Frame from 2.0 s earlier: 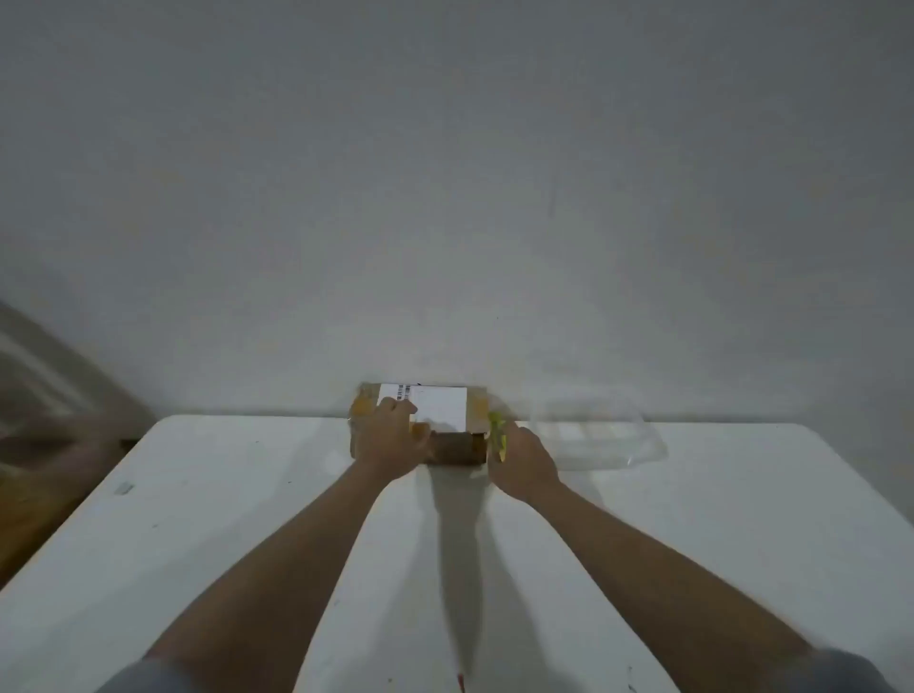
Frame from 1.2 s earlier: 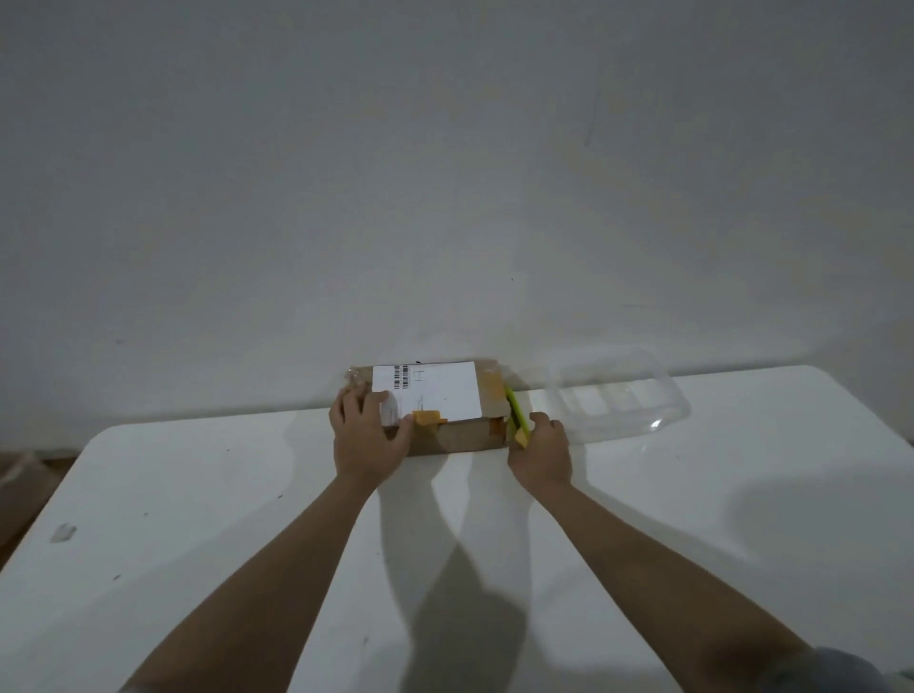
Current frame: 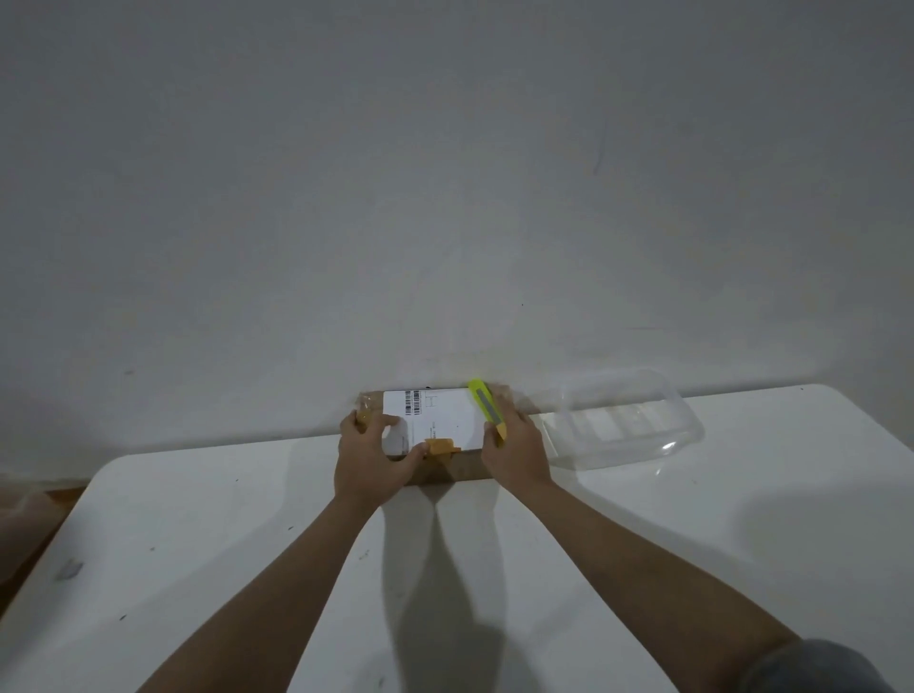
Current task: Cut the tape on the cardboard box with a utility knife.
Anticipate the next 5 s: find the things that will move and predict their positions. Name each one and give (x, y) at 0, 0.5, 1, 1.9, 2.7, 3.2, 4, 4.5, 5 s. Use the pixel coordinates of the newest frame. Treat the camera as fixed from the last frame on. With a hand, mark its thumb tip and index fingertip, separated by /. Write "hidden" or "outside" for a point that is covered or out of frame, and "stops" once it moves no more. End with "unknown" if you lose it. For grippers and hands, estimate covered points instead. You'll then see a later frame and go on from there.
cardboard box with white label: (436, 433) (480, 502) (515, 590) (517, 586) stops
yellow-green utility knife: (490, 409) (541, 471) (577, 542) (649, 534) (653, 553) (650, 546) (678, 589) (681, 570) (649, 544)
left hand: (423, 450)/(395, 422) (465, 523)/(428, 484) (506, 619)/(461, 576) (552, 588)/(525, 520) stops
right hand: (490, 424)/(496, 386) (543, 488)/(544, 441) (588, 570)/(584, 518) (663, 550)/(648, 535) (667, 560)/(649, 529) (664, 550)/(646, 522) (689, 585)/(666, 559) (699, 571)/(677, 547) (664, 541)/(645, 519)

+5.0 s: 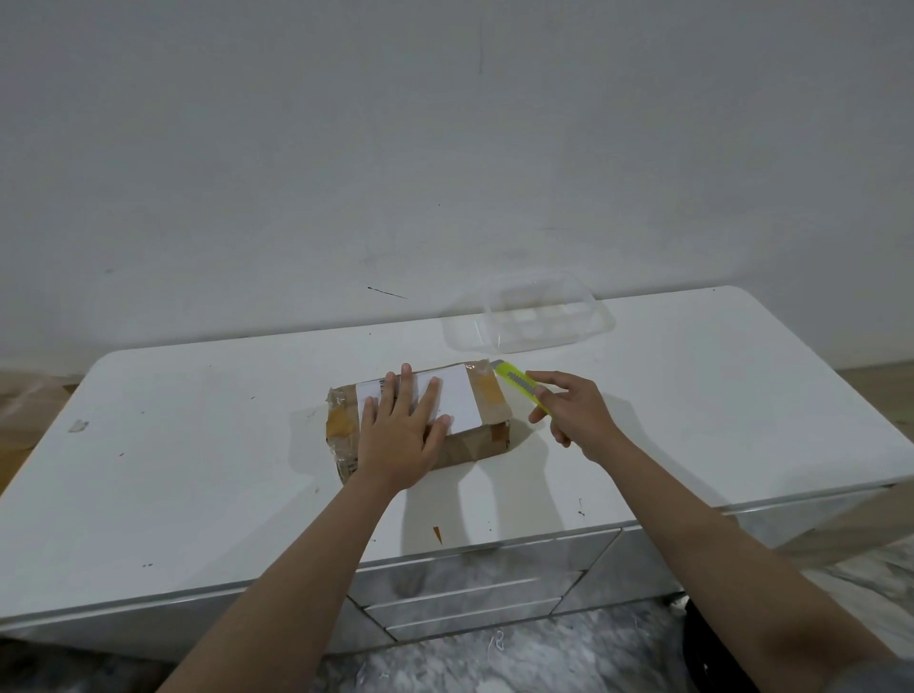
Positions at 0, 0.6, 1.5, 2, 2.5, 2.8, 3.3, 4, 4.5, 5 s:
cardboard box with white label: (418, 419) (418, 417) (420, 416) (419, 437) (420, 427) stops
yellow-green utility knife: (527, 389) (533, 406) (528, 422) (468, 358) (480, 374) (470, 373) (473, 378) (480, 409) (496, 428) (496, 435)
left hand: (444, 414)/(432, 380) (443, 414)/(432, 377) (447, 414)/(435, 377) (436, 433)/(402, 388) (439, 425)/(421, 377) stops
right hand: (537, 384)/(527, 371) (542, 400)/(527, 389) (534, 423)/(524, 432) (471, 357)/(463, 365) (488, 377)/(488, 374) (476, 369)/(474, 366) (477, 374)/(476, 372) (487, 401)/(481, 399) (504, 424)/(499, 423) (505, 433)/(499, 434)

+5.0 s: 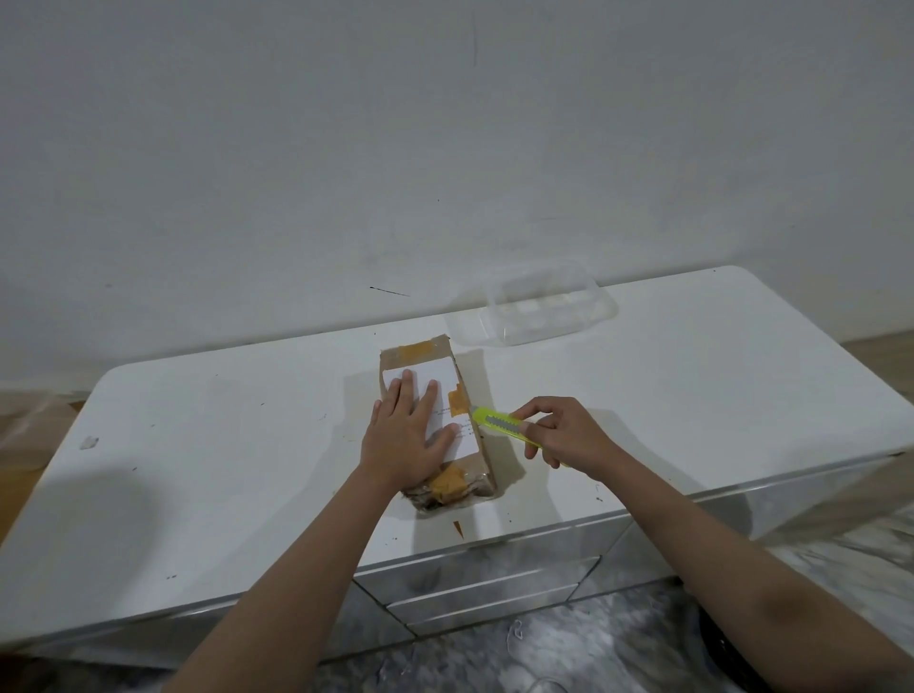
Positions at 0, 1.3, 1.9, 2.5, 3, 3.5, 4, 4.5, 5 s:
cardboard box with white label: (434, 423) (436, 419) (432, 416) (420, 402) stops
yellow-green utility knife: (510, 427) (540, 491) (541, 475) (531, 403) (537, 403) (539, 399) (535, 398) (537, 412) (539, 420)
left hand: (453, 423)/(432, 376) (454, 420)/(432, 375) (461, 416)/(435, 383) (485, 419)/(475, 384) (490, 407)/(474, 373) stops
right hand: (519, 424)/(513, 425) (553, 485)/(544, 486) (543, 459)/(541, 458) (537, 394)/(532, 395) (545, 396)/(539, 394) (549, 395)/(542, 393) (547, 402)/(540, 394) (551, 419)/(540, 413) (551, 426)/(544, 422)

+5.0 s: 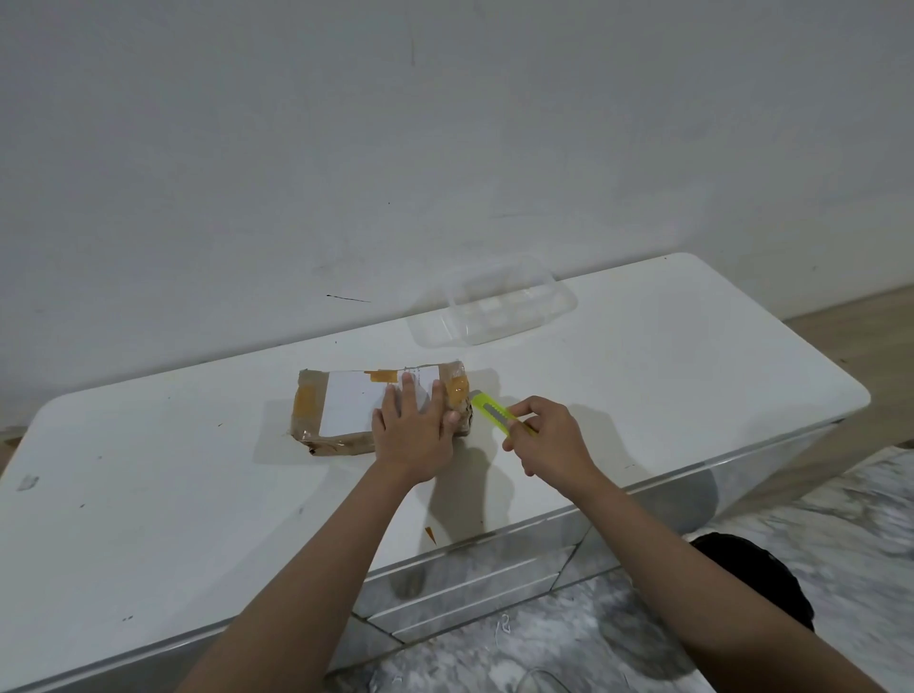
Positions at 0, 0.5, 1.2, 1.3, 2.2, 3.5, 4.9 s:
yellow-green utility knife: (503, 419) (502, 432) (487, 416) (490, 422) (496, 422) (487, 414) (501, 353)
right hand: (515, 423)/(508, 420) (516, 427)/(512, 426) (511, 416)/(502, 411) (512, 422)/(503, 418) (512, 412)/(504, 409) (511, 417)/(502, 410) (520, 367)/(515, 353)

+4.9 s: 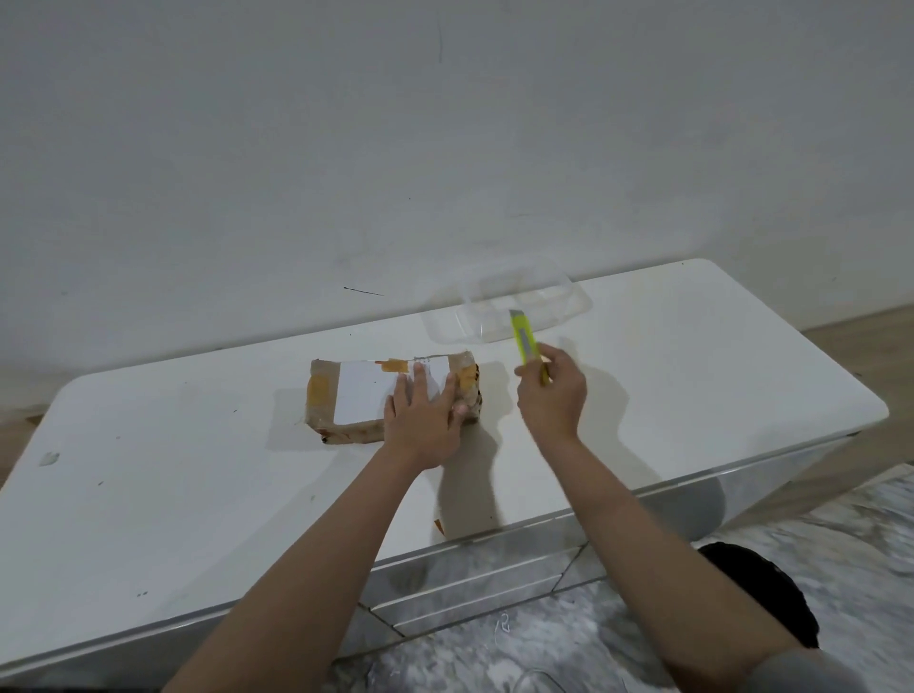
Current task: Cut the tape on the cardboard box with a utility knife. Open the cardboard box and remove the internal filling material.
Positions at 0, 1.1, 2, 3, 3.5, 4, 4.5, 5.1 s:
cardboard box with white label: (393, 397) (387, 391) (381, 392) (381, 392) (378, 386) (393, 373) (400, 376) (400, 387)
yellow-green utility knife: (528, 347) (494, 360) (451, 341) (429, 320) stops
left hand: (460, 403)/(450, 370) (454, 405)/(449, 375) (396, 411)/(367, 355) (412, 405)/(373, 362) (362, 440)/(358, 380) (331, 400)/(307, 368) (357, 406)/(310, 365) (347, 382)/(291, 364)
right hand: (535, 366)/(530, 352) (500, 362)/(491, 360) (450, 349)/(455, 343) (361, 340)/(349, 312) (397, 333)/(396, 315) (448, 368)/(459, 340) (459, 374)/(467, 346) (461, 355)/(464, 325)

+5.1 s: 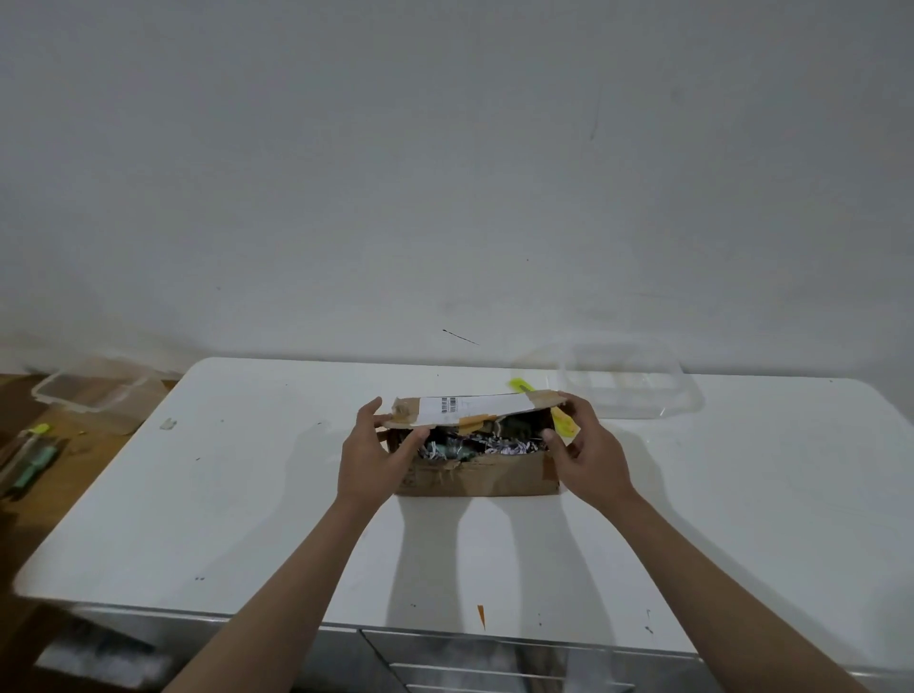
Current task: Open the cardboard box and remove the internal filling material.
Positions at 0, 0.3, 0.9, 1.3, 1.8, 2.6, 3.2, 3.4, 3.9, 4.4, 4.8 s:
cardboard box with white label: (476, 447) (475, 446) (474, 441) (474, 437) (472, 433) (474, 435) (475, 433) (477, 434) (474, 428) (474, 432) (473, 437)
left hand: (425, 429)/(379, 397) (427, 446)/(382, 396) (423, 452)/(389, 416) (428, 444)/(399, 387) (439, 434)/(405, 373) (450, 452)/(422, 385) (438, 389)/(425, 376) (436, 389)/(436, 385) (441, 394)/(438, 391) (444, 387)/(442, 390) (438, 400)/(441, 387)
right hand: (546, 431)/(555, 399) (543, 424)/(548, 399) (547, 381)/(549, 390) (544, 373)/(555, 374) (537, 407)/(536, 380) (510, 410)/(509, 394) (512, 411)/(509, 399) (513, 413)/(507, 385) (502, 419)/(504, 401) (499, 418)/(504, 402) (513, 409)/(508, 380)

